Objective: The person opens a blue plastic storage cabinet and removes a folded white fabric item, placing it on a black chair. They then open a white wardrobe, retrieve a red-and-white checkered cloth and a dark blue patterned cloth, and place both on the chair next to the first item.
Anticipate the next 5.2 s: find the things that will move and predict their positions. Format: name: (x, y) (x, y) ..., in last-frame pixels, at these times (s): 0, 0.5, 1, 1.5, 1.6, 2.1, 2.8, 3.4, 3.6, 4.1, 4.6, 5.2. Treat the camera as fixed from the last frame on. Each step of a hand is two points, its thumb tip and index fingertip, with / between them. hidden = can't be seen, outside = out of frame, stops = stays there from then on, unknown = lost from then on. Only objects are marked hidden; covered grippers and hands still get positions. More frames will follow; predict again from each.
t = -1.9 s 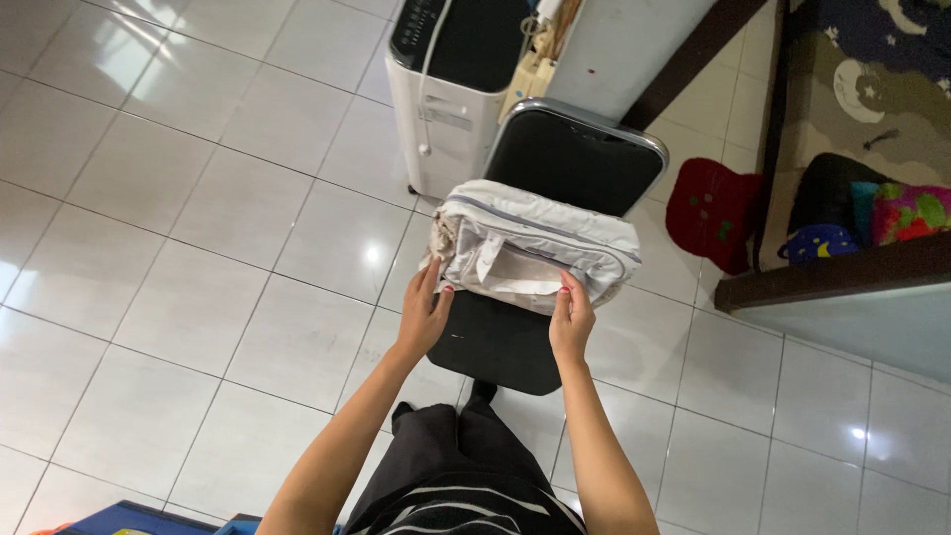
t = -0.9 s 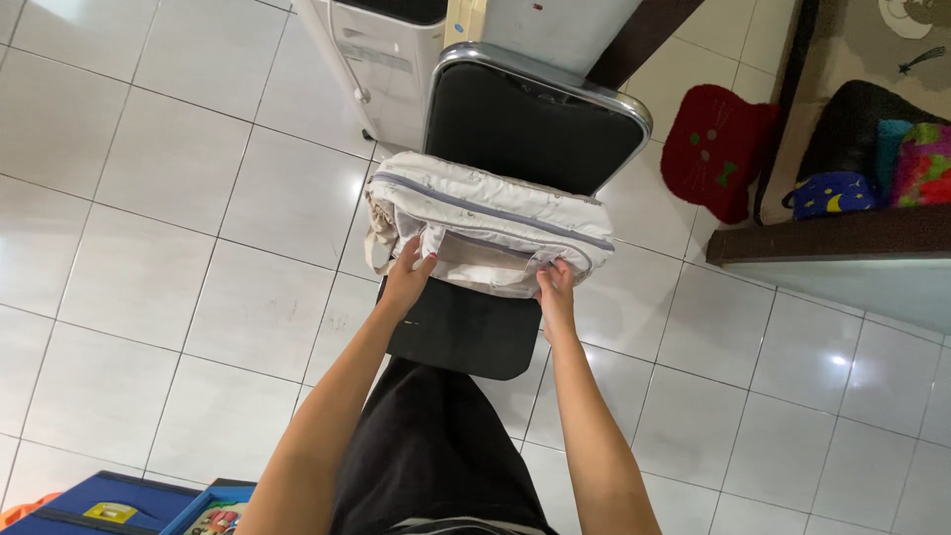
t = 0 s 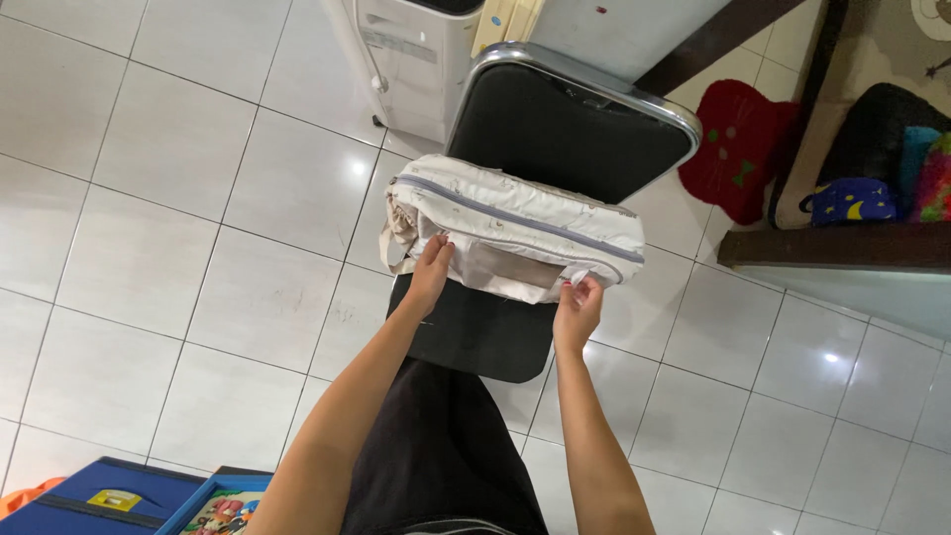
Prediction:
white zippered fabric bag: (513, 233) (506, 230) (496, 228) (496, 224) (496, 222) (495, 213) (502, 215) (510, 217) (517, 220) (525, 224) (544, 230) (555, 230)
left hand: (451, 245)/(455, 247) (409, 232)/(412, 223) (380, 191)/(382, 178) (390, 188)/(391, 188) (389, 183)/(390, 188) (393, 169)/(394, 176) (394, 194)/(394, 175) (400, 190)/(400, 177) (405, 193)/(408, 175) (482, 211)/(481, 204) (492, 210)/(491, 210) (566, 229)/(564, 227)
right hand: (567, 282)/(581, 277) (518, 248)/(526, 235) (434, 190)/(430, 175) (423, 191)/(420, 175) (423, 191)/(420, 173) (397, 181)/(400, 153) (399, 170)/(405, 172) (484, 183)/(487, 189) (504, 199)/(507, 211) (514, 203)/(514, 209) (593, 226)/(592, 227) (605, 233)/(602, 235)

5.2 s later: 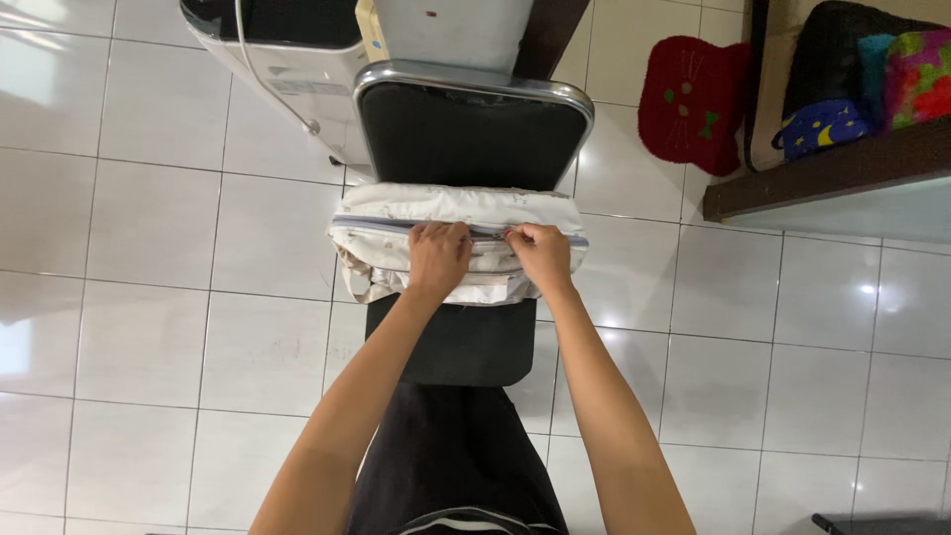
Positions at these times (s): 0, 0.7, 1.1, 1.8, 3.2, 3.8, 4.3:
left hand: (468, 240)/(465, 238) (454, 236)/(458, 219) (448, 236)/(452, 220) (465, 260)/(447, 246) (433, 324)/(458, 310) (476, 334)/(480, 302) (447, 203)/(435, 184)
right hand: (508, 234)/(508, 236) (584, 240)/(578, 244) (585, 248)/(579, 252) (505, 201)/(514, 169) (514, 190)/(515, 152) (503, 286)/(505, 249) (501, 332)/(512, 313)

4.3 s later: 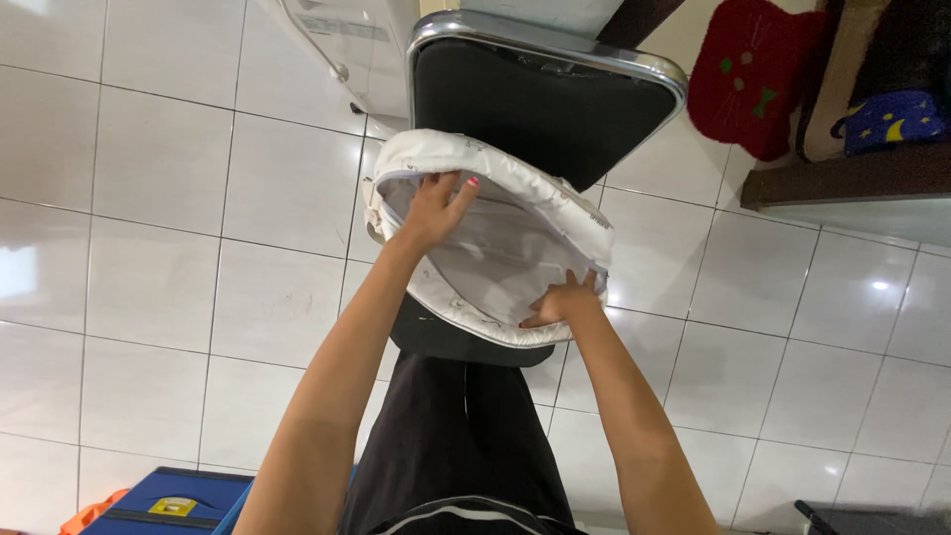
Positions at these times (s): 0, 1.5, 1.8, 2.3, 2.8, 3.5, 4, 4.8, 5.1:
white zippered fabric bag: (490, 241) (505, 216) (510, 210) (510, 211) (494, 200) (459, 178) (459, 178) (459, 178) hidden
left hand: (476, 188)/(463, 162) (482, 251)/(474, 221) (486, 263)/(483, 234) (506, 286)/(506, 252) (561, 333)/(575, 298) (727, 446)/(759, 414) outside outside outside
right hand: (519, 330)/(531, 307) (522, 250)/(530, 225) (529, 255)/(538, 228) (558, 297)/(568, 267) (622, 357)/(637, 326) (788, 495)/(816, 468) outside outside outside

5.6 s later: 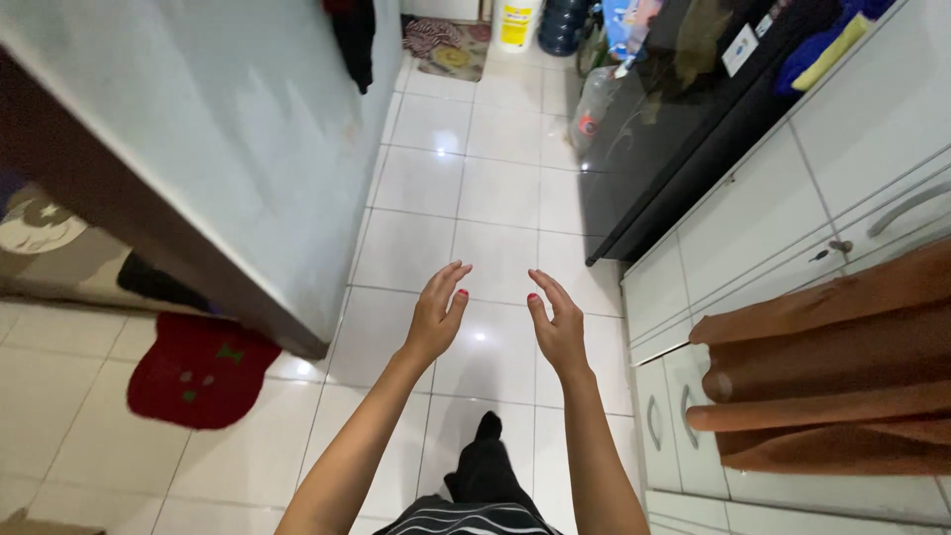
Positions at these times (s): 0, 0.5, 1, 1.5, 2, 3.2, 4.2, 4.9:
white wardrobe door: (840, 372) (840, 372) (840, 372) (840, 372) (840, 372) outside outside outside
left hand: (466, 290)/(469, 267) (569, 249)/(572, 229) (668, 233)/(669, 213) (728, 220)/(740, 207) (745, 216)/(764, 207) (897, 313)/(939, 303) (893, 318)/outside (865, 293)/(898, 309)
right hand: (529, 293)/(531, 270) (630, 252)/(631, 234) (732, 237)/(731, 220) (807, 244)/(814, 227) (819, 267)/(837, 254) (937, 348)/outside (926, 357)/(933, 367) (877, 357)/(881, 363)

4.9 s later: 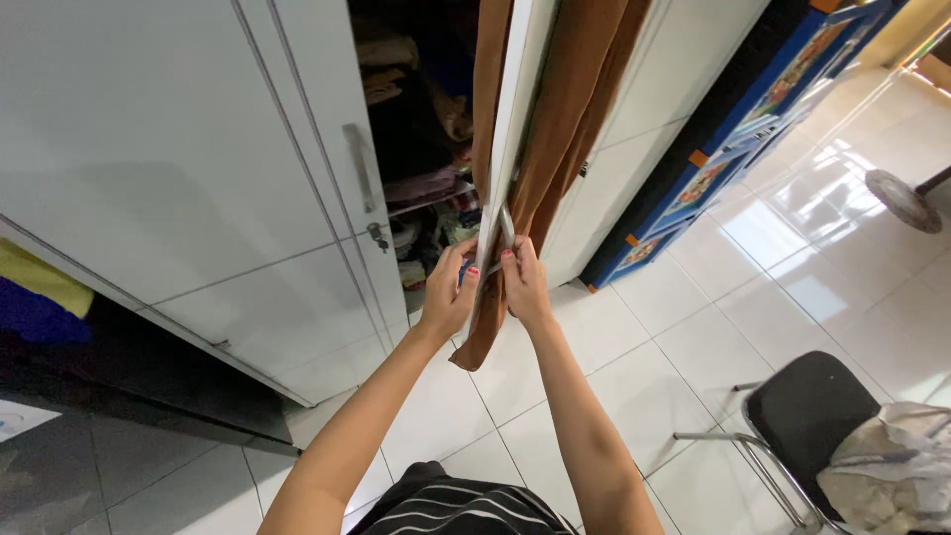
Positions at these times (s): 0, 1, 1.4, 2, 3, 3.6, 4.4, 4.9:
white wardrobe door: (523, 126) (550, 154) (554, 163) (578, 167) (596, 179) (575, 198) (561, 199) (588, 201)
left hand: (476, 265)/(477, 239) (527, 282)/(531, 244) (556, 272)/(562, 233) (595, 307)/(607, 269) (637, 316)/(648, 278) (609, 327)/(614, 285) (583, 330)/(588, 290) (569, 326)/(573, 288)
right hand: (507, 249)/(503, 244) (545, 262)/(559, 229) (566, 252)/(588, 220) (610, 283)/(624, 260) (688, 301)/(680, 296) (651, 311)/(643, 306) (629, 310)/(645, 292) (614, 309)/(623, 296)

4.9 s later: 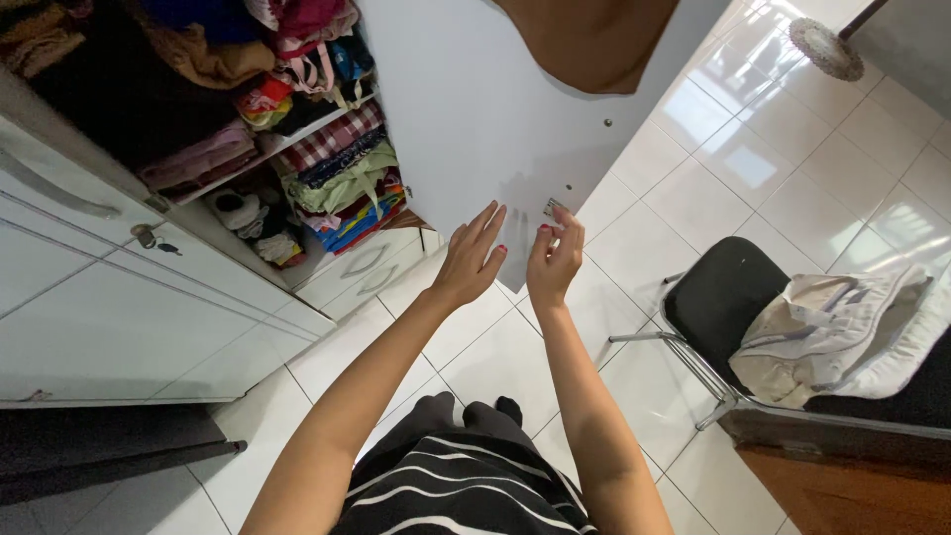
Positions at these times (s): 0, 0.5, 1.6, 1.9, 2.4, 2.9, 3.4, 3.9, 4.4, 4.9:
white wardrobe door: (528, 104) (394, 53) stops
red-and-white checkered cloth: (333, 138) (333, 138) (333, 138) (333, 138) (333, 138) (333, 138) (333, 138) (196, 67) (199, 68) (215, 95)
left hand: (501, 249)/(501, 207) (466, 251)/(461, 211) (243, 221)/(221, 187) (190, 216)/(167, 188) (148, 177)/(124, 151) (128, 128)/(113, 104) (153, 99)/(136, 71) (174, 105)/(153, 76) (184, 114)/(172, 87) (196, 137)/(205, 151)
right hand: (546, 225)/(554, 209) (501, 231)/(504, 217) (293, 186)/(287, 169) (247, 176)/(240, 162) (210, 138)/(207, 125) (202, 98)/(204, 89) (207, 66)/(220, 61) (204, 54)/(219, 56) (202, 52)/(216, 53) (219, 97)/(220, 97)

